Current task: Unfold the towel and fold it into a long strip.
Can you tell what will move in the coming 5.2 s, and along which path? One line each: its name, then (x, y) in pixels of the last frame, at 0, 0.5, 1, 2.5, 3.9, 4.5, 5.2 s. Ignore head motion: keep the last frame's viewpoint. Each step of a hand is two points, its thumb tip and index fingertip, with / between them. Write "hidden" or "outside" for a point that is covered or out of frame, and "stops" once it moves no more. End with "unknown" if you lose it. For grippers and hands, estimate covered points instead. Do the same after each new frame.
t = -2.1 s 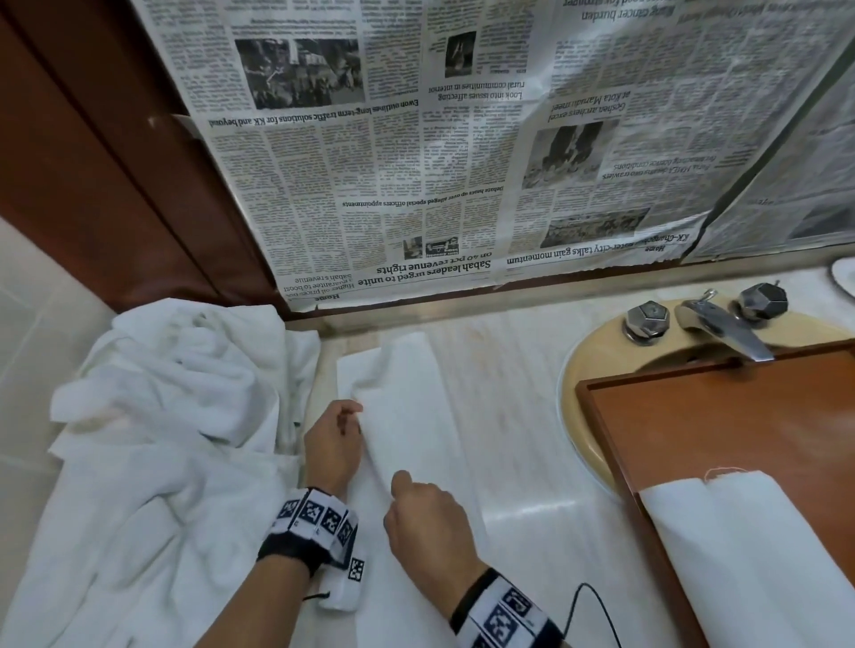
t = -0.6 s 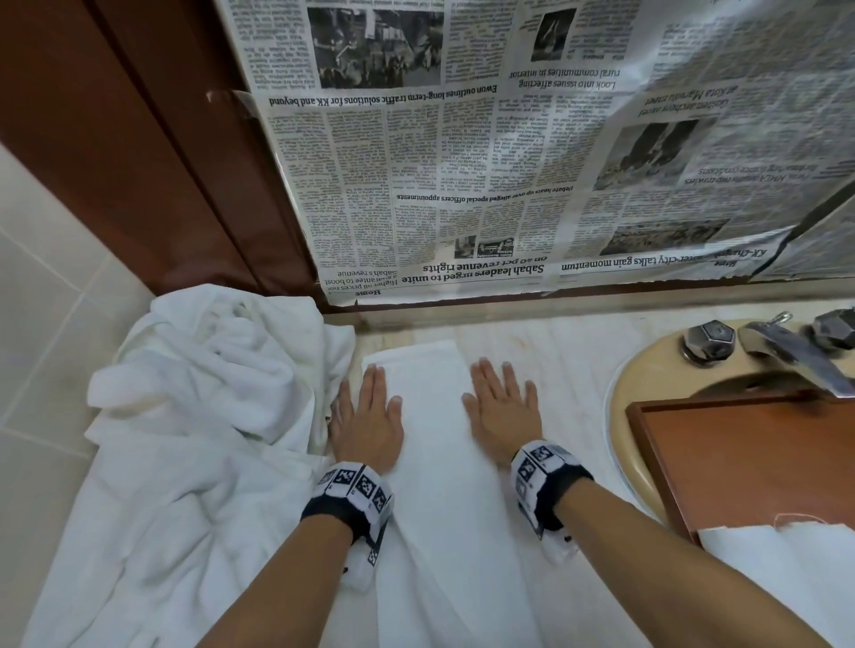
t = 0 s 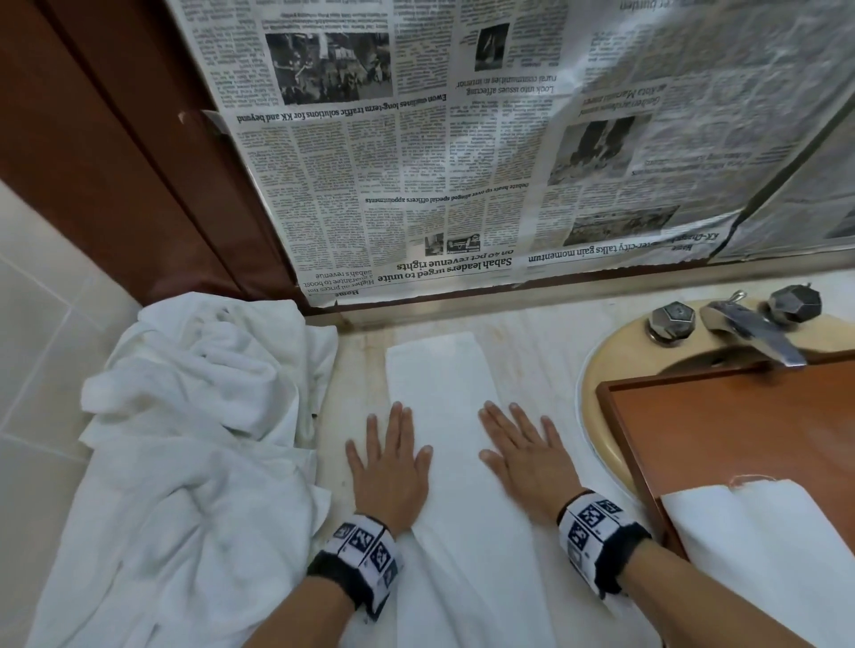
white towel: (457, 488) (463, 489) (471, 506) (466, 587) (465, 551) (480, 513) (489, 552)
left hand: (422, 445)/(403, 409) (440, 469)/(429, 430) (445, 497)/(433, 454) (393, 552)/(405, 552) (435, 541)/(433, 490) (441, 439)/(429, 405) (436, 524)/(429, 479)
right hand: (491, 451)/(484, 410) (475, 493)/(474, 468) (488, 543)/(483, 505) outside (491, 556)/(498, 510) (487, 434)/(489, 397) (525, 522)/(520, 477)

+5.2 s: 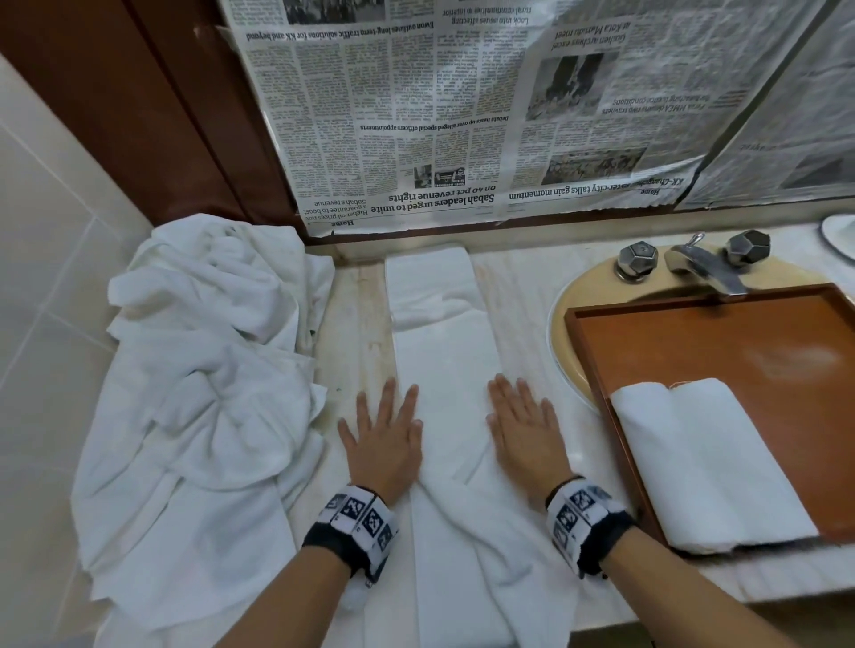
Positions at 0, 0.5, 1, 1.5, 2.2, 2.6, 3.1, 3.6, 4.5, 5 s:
left hand: (417, 418)/(412, 383) (430, 474)/(425, 440) (425, 429)/(415, 392) (429, 412)/(430, 388) (421, 464)/(433, 460) (414, 468)/(425, 454) (423, 484)/(424, 456) (425, 487)/(427, 457) (431, 495)/(429, 459) (450, 494)/(441, 449)
right hand: (493, 415)/(491, 385) (492, 495)/(498, 462) (467, 454)/(465, 411) (487, 414)/(491, 389) (484, 560)/(489, 531) outside/(460, 610) (491, 546)/(504, 547) (515, 525)/(534, 533) (425, 633)/(442, 613) (468, 528)/(467, 501)

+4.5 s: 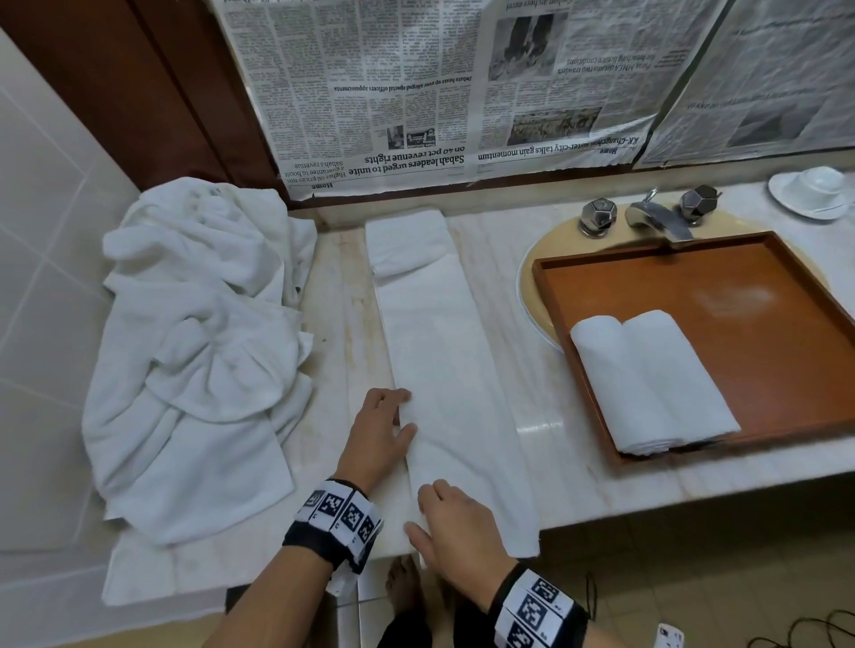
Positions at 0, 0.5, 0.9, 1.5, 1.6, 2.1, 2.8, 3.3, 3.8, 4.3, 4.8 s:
white towel: (450, 382) (446, 382) (445, 384) (445, 382) (445, 383) (444, 360) stops
left hand: (412, 425)/(410, 395) (427, 418)/(420, 385) (430, 427)/(425, 389) (442, 450)/(439, 412) (436, 443)/(432, 405) (422, 396)/(420, 370) (417, 427)/(416, 391) (420, 424)/(410, 387) (419, 422)/(409, 388) (404, 408)/(393, 375) (418, 441)/(409, 405)
right hand: (408, 533)/(423, 519) (444, 446)/(444, 428) (453, 439)/(455, 406) (454, 449)/(453, 412) (454, 439)/(453, 405) (476, 403)/(477, 389) (433, 475)/(433, 462) (415, 507)/(424, 494) (428, 491)/(429, 491) (489, 405)/(493, 370) (506, 441)/(506, 405)

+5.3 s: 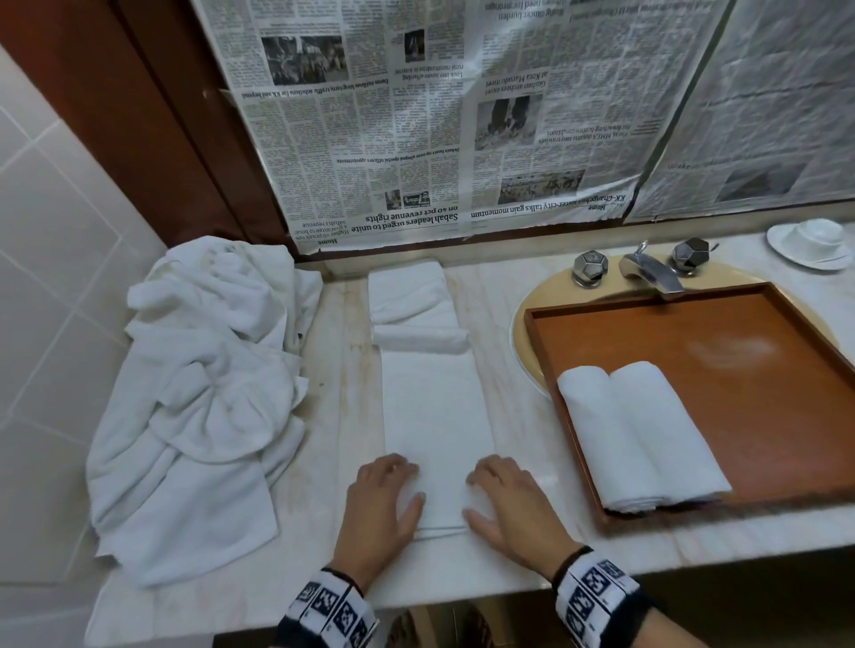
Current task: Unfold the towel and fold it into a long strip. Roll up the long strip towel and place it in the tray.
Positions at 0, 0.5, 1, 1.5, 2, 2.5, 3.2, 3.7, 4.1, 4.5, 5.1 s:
left hand: (423, 498)/(420, 474) (416, 538)/(420, 514) (426, 512)/(416, 491) (396, 487)/(396, 475) (405, 525)/(405, 499) (403, 493)/(399, 489) (411, 507)/(408, 495) (405, 496)/(403, 486) (406, 498)/(413, 490) (426, 542)/(413, 509) (399, 489)/(386, 487)
right hand: (469, 515)/(469, 490) (480, 499)/(473, 491) (468, 502)/(467, 494) (484, 481)/(479, 467) (495, 513)/(492, 511) (494, 495)/(481, 484) (475, 501)/(473, 481) (474, 479)/(485, 481) (482, 532)/(485, 514) (469, 512)/(472, 502) (465, 526)/(467, 490)

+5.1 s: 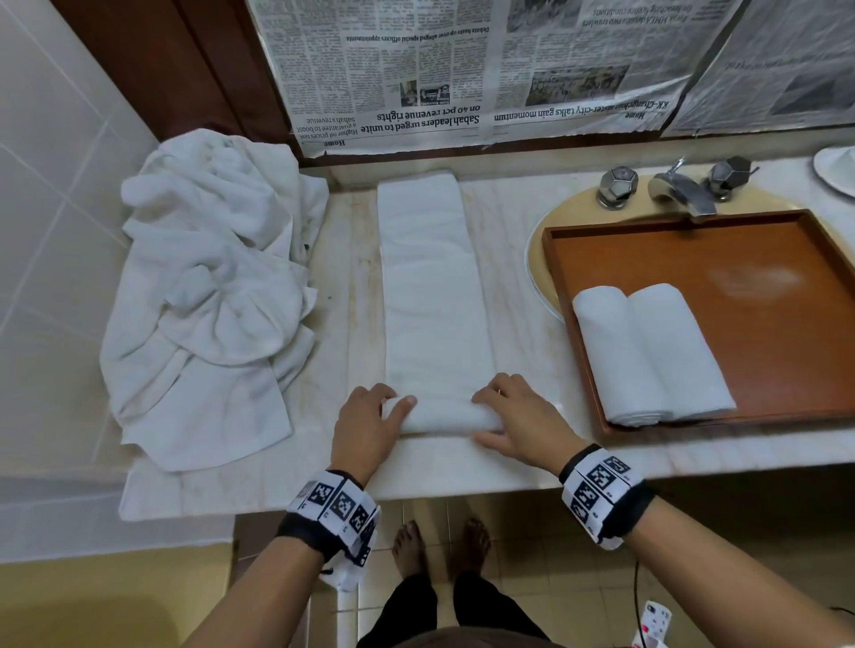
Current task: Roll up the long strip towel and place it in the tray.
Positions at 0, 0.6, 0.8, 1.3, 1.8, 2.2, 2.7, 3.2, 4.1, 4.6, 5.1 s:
white towel: (434, 310) (435, 310) (433, 308) (434, 309) (431, 317) (434, 323) (435, 326) (438, 336) (440, 335) (435, 346) (449, 363)
left hand: (409, 397)/(396, 395) (417, 416)/(401, 398) (417, 397)/(393, 404) (399, 407)/(392, 395) (402, 395)/(397, 389) (430, 424)/(415, 394) (430, 423)/(416, 381) (430, 408)/(413, 405) (427, 397)/(409, 365) (432, 405)/(413, 403) (436, 423)/(417, 388)
right hand: (471, 432)/(474, 401) (479, 412)/(477, 402) (471, 428)/(478, 404) (480, 394)/(464, 381) (464, 415)/(464, 390) (468, 397)/(466, 384) (458, 408)/(464, 395) (454, 423)/(468, 402) (462, 404)/(470, 374) (464, 413)/(467, 383) (458, 395)/(482, 409)

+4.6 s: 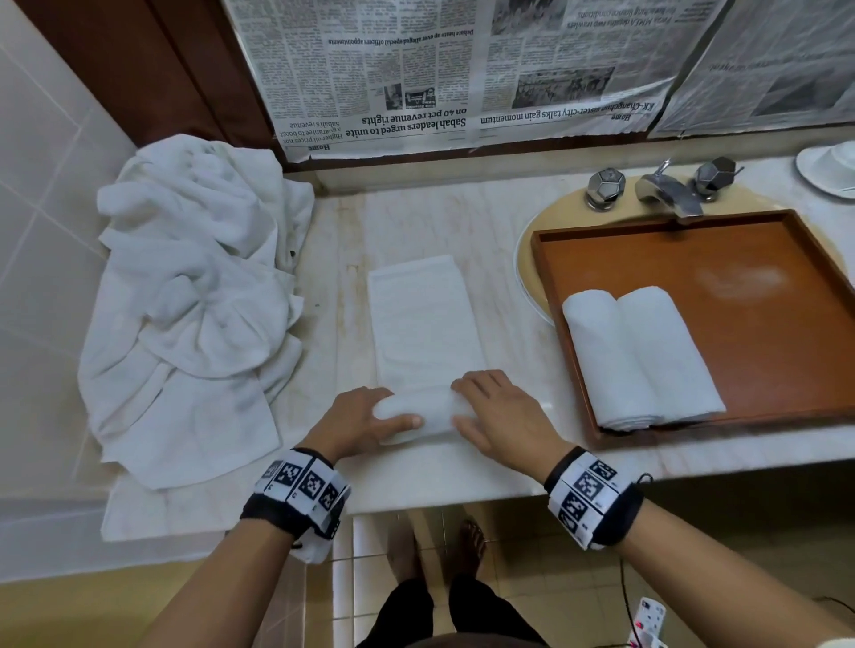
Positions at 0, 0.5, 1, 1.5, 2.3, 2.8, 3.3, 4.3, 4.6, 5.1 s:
white towel: (425, 354) (439, 371) (446, 376) (441, 379) (440, 381) (445, 386) (444, 398) (452, 428) (453, 449) (527, 429)
left hand: (423, 414)/(404, 412) (427, 433)/(408, 396) (428, 431)/(403, 389) (421, 406)/(407, 403) (429, 397)/(408, 393) (426, 405)/(415, 384) (443, 436)/(420, 388) (444, 412)/(436, 403) (446, 448)/(449, 431) (503, 433)/(514, 404)
right hand: (454, 422)/(458, 390) (448, 404)/(473, 417) (446, 417)/(457, 404) (452, 439)/(473, 393) (463, 424)/(467, 374) (469, 385)/(474, 372) (452, 425)/(474, 400) (462, 444)/(486, 430) (470, 469)/(492, 449) (547, 459)/(563, 413)

